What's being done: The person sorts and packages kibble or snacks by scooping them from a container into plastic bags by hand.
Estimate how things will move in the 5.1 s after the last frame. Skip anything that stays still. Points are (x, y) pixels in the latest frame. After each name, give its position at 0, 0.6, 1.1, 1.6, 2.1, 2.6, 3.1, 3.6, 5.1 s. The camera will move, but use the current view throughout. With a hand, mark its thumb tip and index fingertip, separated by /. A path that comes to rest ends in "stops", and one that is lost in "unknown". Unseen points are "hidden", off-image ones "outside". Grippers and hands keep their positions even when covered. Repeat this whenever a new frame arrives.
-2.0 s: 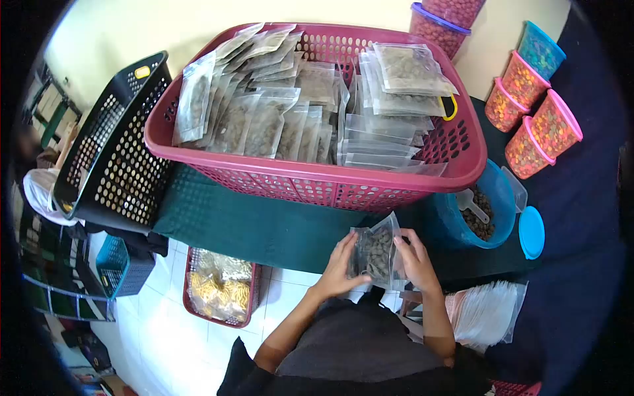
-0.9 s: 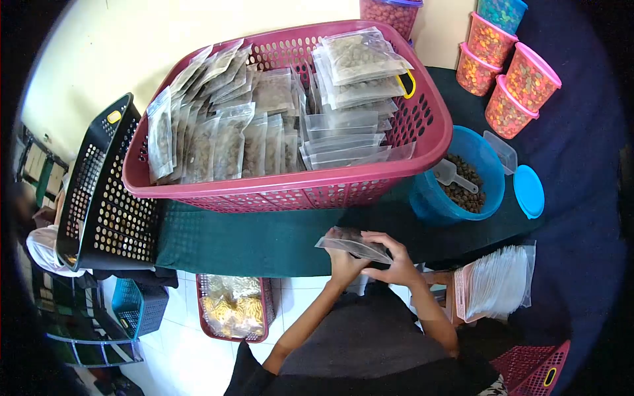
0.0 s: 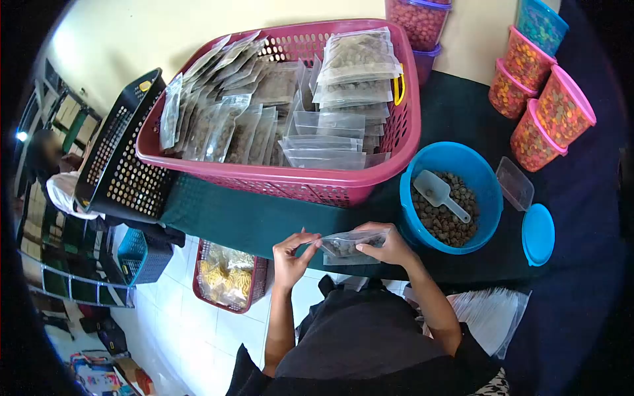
left hand: (318, 242)/(318, 238) (313, 252)/(313, 247) (315, 242)/(316, 236) (314, 233)/(316, 229) (323, 238)/(323, 233) (322, 241)/(323, 237) (330, 240)/(328, 236) (330, 233)/(329, 228) (342, 233)/(346, 226)
right hand: (360, 248)/(356, 235) (378, 239)/(376, 234) (377, 233)/(378, 226) (375, 228)/(375, 225) (373, 238)/(374, 232) (371, 237)/(371, 233) (364, 235)/(363, 231) (364, 228)/(364, 222) (350, 231)/(366, 212)

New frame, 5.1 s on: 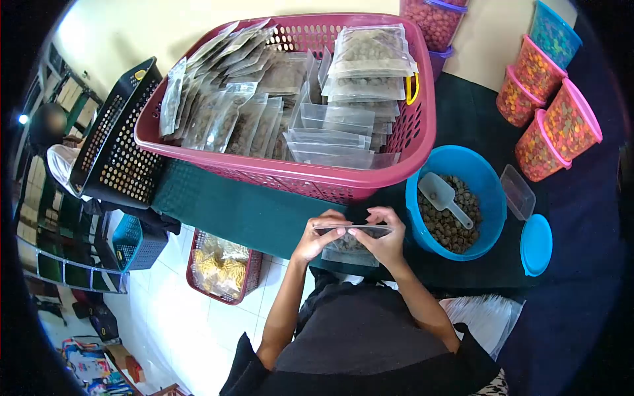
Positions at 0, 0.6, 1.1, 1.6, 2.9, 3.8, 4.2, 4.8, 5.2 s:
clear zip bag of brown kibble: (352, 243) (355, 240) (347, 231) (350, 235) (300, 285) (280, 285) (300, 282) (343, 281) (349, 277)
left hand: (344, 233)/(349, 225) (355, 231)/(358, 224) (339, 219)/(340, 216) (322, 219)/(320, 216) (291, 296)/(298, 279) (245, 286)/(257, 274) (265, 283)/(271, 268) (305, 284)/(310, 267) (313, 285)/(316, 267)
right hand: (353, 231)/(370, 213) (360, 227)/(371, 208) (353, 221)/(361, 219) (372, 222)/(376, 219) (349, 267)/(346, 262) (316, 308)/(316, 298) (334, 301)/(338, 290) (387, 262)/(386, 259) (390, 259)/(389, 255)

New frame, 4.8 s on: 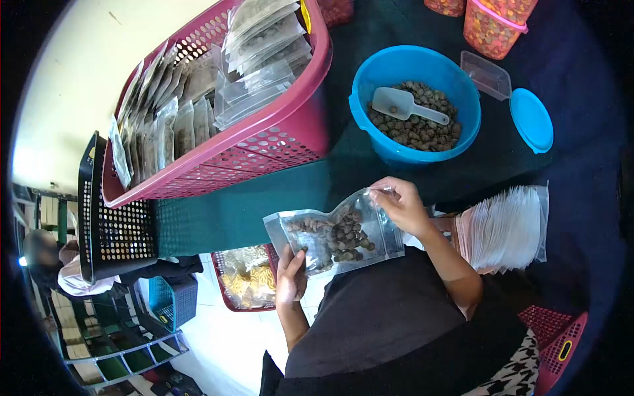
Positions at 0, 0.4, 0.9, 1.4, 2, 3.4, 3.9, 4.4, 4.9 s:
clear zip bag of brown kibble: (337, 235) (340, 228) (314, 247) (283, 268) (305, 241) (307, 279) (348, 208) (249, 27) (175, 25)
left hand: (300, 254)/(301, 236) (307, 252)/(305, 233) (283, 270)/(282, 250) (257, 289)/(257, 271) (250, 305)/(264, 283) (251, 299)/(263, 280) (230, 269)/(235, 261) (132, 253)/(150, 255) (136, 127)/(136, 112)
right hand: (373, 195)/(371, 193) (375, 191)/(373, 188) (351, 221)/(348, 215) (320, 259)/(319, 257) (305, 264)/(313, 238) (314, 289)/(306, 260) (396, 224)/(368, 165) (275, 33)/outside (178, 43)/(181, 13)

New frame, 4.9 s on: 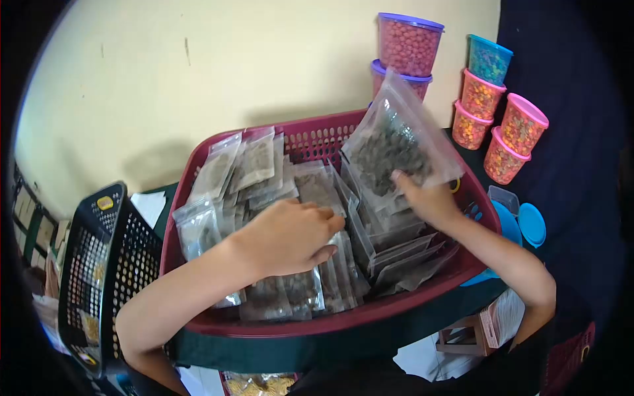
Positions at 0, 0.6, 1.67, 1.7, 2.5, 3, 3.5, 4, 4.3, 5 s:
clear zip bag of brown kibble: (396, 150) (383, 173) (378, 185) (378, 186) (374, 210) (366, 212) (371, 211) (372, 210) (374, 208) (377, 208)
left hand: (331, 252)/(325, 229) (338, 237)/(355, 224) (388, 218)/(361, 189) (391, 210)/(363, 174) (377, 204)/(350, 162) (368, 213)/(362, 181) (376, 213)/(363, 175) (383, 258)/(376, 246) (388, 253)/(383, 250) (378, 188)/(358, 193)
right hand: (397, 173)/(413, 144) (394, 197)/(401, 168) (384, 211)/(390, 187) (384, 213)/(390, 189) (407, 240)/(402, 242) (420, 235)/(418, 232) (410, 245)/(401, 239) (415, 236)/(409, 226) (429, 235)/(428, 225) (419, 246)/(421, 235)

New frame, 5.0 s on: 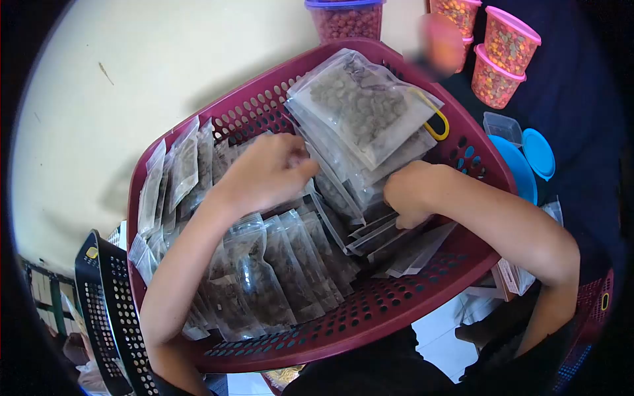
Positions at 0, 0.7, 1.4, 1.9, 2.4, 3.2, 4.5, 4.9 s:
clear zip bag of brown kibble: (332, 188) (308, 181) (321, 192) (324, 191) (323, 184) (314, 182) (309, 197) (326, 212)
left hand: (318, 168)/(297, 178) (328, 249)/(321, 226) (323, 271)/(323, 240) (326, 264)/(324, 238) (333, 258)/(338, 227) (336, 246)/(338, 216) outside outside/(176, 383)
right hand: (405, 222)/(407, 205) (336, 223)/(328, 205) (356, 231)/(346, 217) (350, 235)/(347, 222) (354, 238)/(342, 207) (348, 226)/(335, 211) (341, 225)/(336, 213) (438, 368)/(431, 350)

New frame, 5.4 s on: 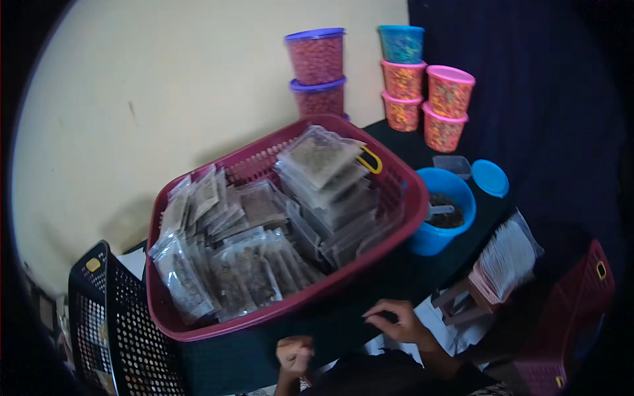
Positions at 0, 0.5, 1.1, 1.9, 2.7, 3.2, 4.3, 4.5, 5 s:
empty clear zip bag: hidden hidden hidden (497, 286) (504, 239) (504, 256) (428, 278) (395, 264) (395, 261)
left hand: (306, 350)/(306, 357) (434, 343)/(425, 334) (490, 350)/(491, 335) (481, 277)/(480, 279) (501, 257)/(497, 259) (499, 264)/(496, 262) (467, 270)/(464, 272) (461, 268)/(457, 273) (461, 257)/(458, 260)
right hand: (371, 320)/(368, 315) (432, 363)/(426, 356) (475, 357)/(475, 352) (516, 291)/(513, 293) (509, 243)/(507, 214) (505, 265)/(490, 241) (458, 258)/(447, 266) (451, 260)/(440, 266) (451, 250)/(439, 256)

